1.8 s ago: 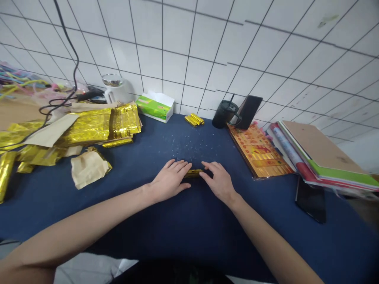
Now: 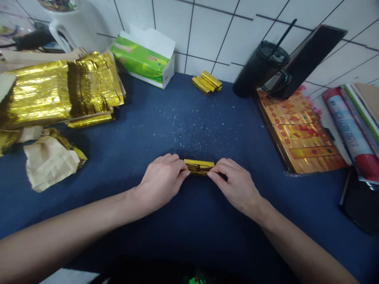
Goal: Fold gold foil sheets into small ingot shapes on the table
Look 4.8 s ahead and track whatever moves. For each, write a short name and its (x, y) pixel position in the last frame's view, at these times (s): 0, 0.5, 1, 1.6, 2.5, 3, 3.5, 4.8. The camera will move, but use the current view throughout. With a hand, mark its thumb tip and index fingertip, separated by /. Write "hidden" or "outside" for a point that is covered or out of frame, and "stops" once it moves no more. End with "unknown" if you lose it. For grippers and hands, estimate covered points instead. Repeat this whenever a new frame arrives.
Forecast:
left hand: (185, 169)/(184, 175) (187, 169)/(182, 175) (188, 167)/(180, 171) (188, 167)/(180, 169) (205, 209)/(201, 177) (201, 208)/(199, 176) (200, 210)/(200, 177) (196, 202)/(202, 171)
right hand: (210, 170)/(210, 179) (209, 171)/(213, 180) (208, 171)/(214, 178) (208, 170)/(212, 176) (209, 178)/(212, 181) (201, 220)/(199, 191) (198, 223)/(198, 192) (177, 238)/(189, 191)

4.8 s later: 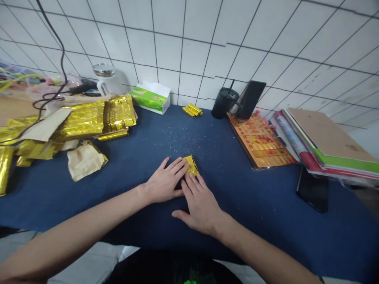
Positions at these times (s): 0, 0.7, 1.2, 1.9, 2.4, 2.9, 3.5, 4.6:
left hand: (186, 189)/(190, 167) (189, 174)/(189, 169) (184, 172)/(188, 160) (188, 173)/(184, 172) (183, 173)/(185, 172) (181, 174)/(183, 176) (179, 171)/(185, 170) (180, 183)/(183, 179)
right hand: (172, 213)/(181, 181) (197, 171)/(191, 165) (194, 176)/(190, 167) (197, 173)/(190, 174) (198, 170)/(191, 174) (196, 170)/(192, 172) (194, 166)/(192, 169) (198, 178)/(193, 176)

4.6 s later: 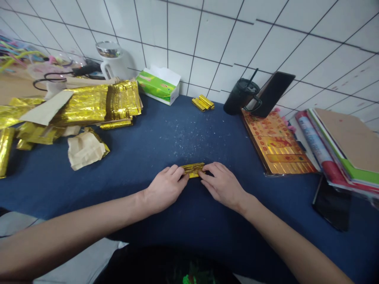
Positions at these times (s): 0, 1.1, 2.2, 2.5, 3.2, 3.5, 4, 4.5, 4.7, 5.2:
small folded gold foil sheet: (194, 170) (194, 171) (197, 172) (199, 171) (198, 173) (198, 176) (194, 168) (193, 162) (192, 163) (187, 166)
left hand: (183, 182)/(188, 178) (186, 169)/(189, 168) (193, 165)/(196, 164) (193, 165)/(196, 163) (192, 167)/(196, 165) (195, 169)/(198, 168) (189, 162)/(192, 160) (190, 166)/(192, 161) (187, 166)/(190, 161) (177, 165)/(176, 162)
right hand: (204, 180)/(199, 176) (200, 165)/(202, 164) (207, 168)/(203, 160) (208, 166)/(205, 160) (206, 168)/(203, 164) (204, 170)/(201, 164) (203, 173)/(200, 157) (208, 166)/(209, 157) (200, 172)/(196, 170) (194, 173)/(190, 174)

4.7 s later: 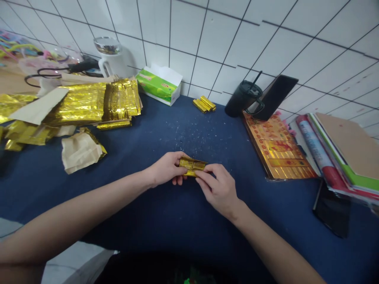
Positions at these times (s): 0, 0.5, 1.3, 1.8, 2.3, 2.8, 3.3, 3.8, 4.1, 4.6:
small folded gold foil sheet: (193, 167) (188, 170) (188, 170) (188, 169) (187, 169) (187, 169) (187, 169) (187, 166) (188, 164) (194, 185)
left hand: (188, 171)/(192, 165) (177, 169)/(177, 165) (178, 177)/(180, 177) (176, 169)/(180, 171) (177, 168)/(177, 169) (179, 175)/(177, 174) (175, 171)/(179, 170) (179, 162)/(178, 155) (189, 162)/(182, 158) (195, 185)/(200, 153)
right hand: (202, 177)/(198, 175) (195, 177)/(191, 178) (195, 177)/(192, 177) (196, 171)/(194, 176) (196, 171)/(195, 174) (194, 172)/(193, 174) (192, 178)/(192, 179) (192, 177)/(192, 179) (193, 176)/(192, 180) (194, 177)/(192, 174)

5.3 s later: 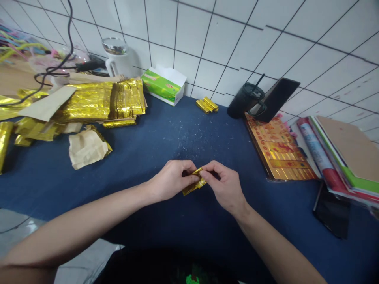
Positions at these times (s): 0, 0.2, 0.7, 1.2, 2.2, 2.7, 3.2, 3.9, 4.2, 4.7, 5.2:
small folded gold foil sheet: (195, 181) (193, 182) (194, 177) (194, 177) (198, 170) (196, 167) (198, 164) stops
left hand: (199, 177)/(195, 181) (196, 177)/(193, 183) (191, 174)/(187, 178) (190, 170)/(186, 177) (192, 165)/(193, 163) (187, 160)/(189, 160) (189, 158)/(191, 157) (190, 168)/(190, 169) (191, 167)/(190, 167) (191, 164)/(189, 166) (193, 164)/(191, 164)
right hand: (202, 171)/(200, 175) (199, 174)/(198, 175) (205, 168)/(206, 174) (203, 171)/(203, 176) (209, 166)/(207, 169) (205, 164)/(203, 168) (207, 163)/(206, 160) (207, 171)/(203, 169) (207, 168)/(203, 169) (207, 167)/(204, 170) (206, 165)/(204, 165)

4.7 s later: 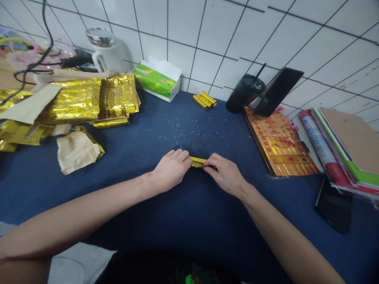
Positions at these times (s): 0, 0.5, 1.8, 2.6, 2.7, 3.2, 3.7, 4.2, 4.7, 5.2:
small folded gold foil sheet: (197, 162) (197, 162) (198, 161) (199, 160) (197, 161) (196, 161) (195, 159) (198, 156) (205, 160) (207, 169)
left hand: (189, 163)/(187, 166) (191, 163)/(189, 164) (190, 164)/(190, 165) (188, 165)/(194, 162) (188, 166)/(193, 162) (191, 175)/(196, 164) (189, 164)/(191, 164) (192, 160)/(191, 159) (200, 159)/(202, 150) (203, 159)/(207, 161)
right hand: (206, 166)/(202, 169) (205, 164)/(203, 164) (207, 163)/(204, 166) (206, 160)/(201, 156) (206, 161)/(200, 159) (206, 162)/(200, 160) (202, 162)/(200, 159) (206, 158)/(207, 145) (214, 158)/(214, 162) (217, 157)/(213, 161)

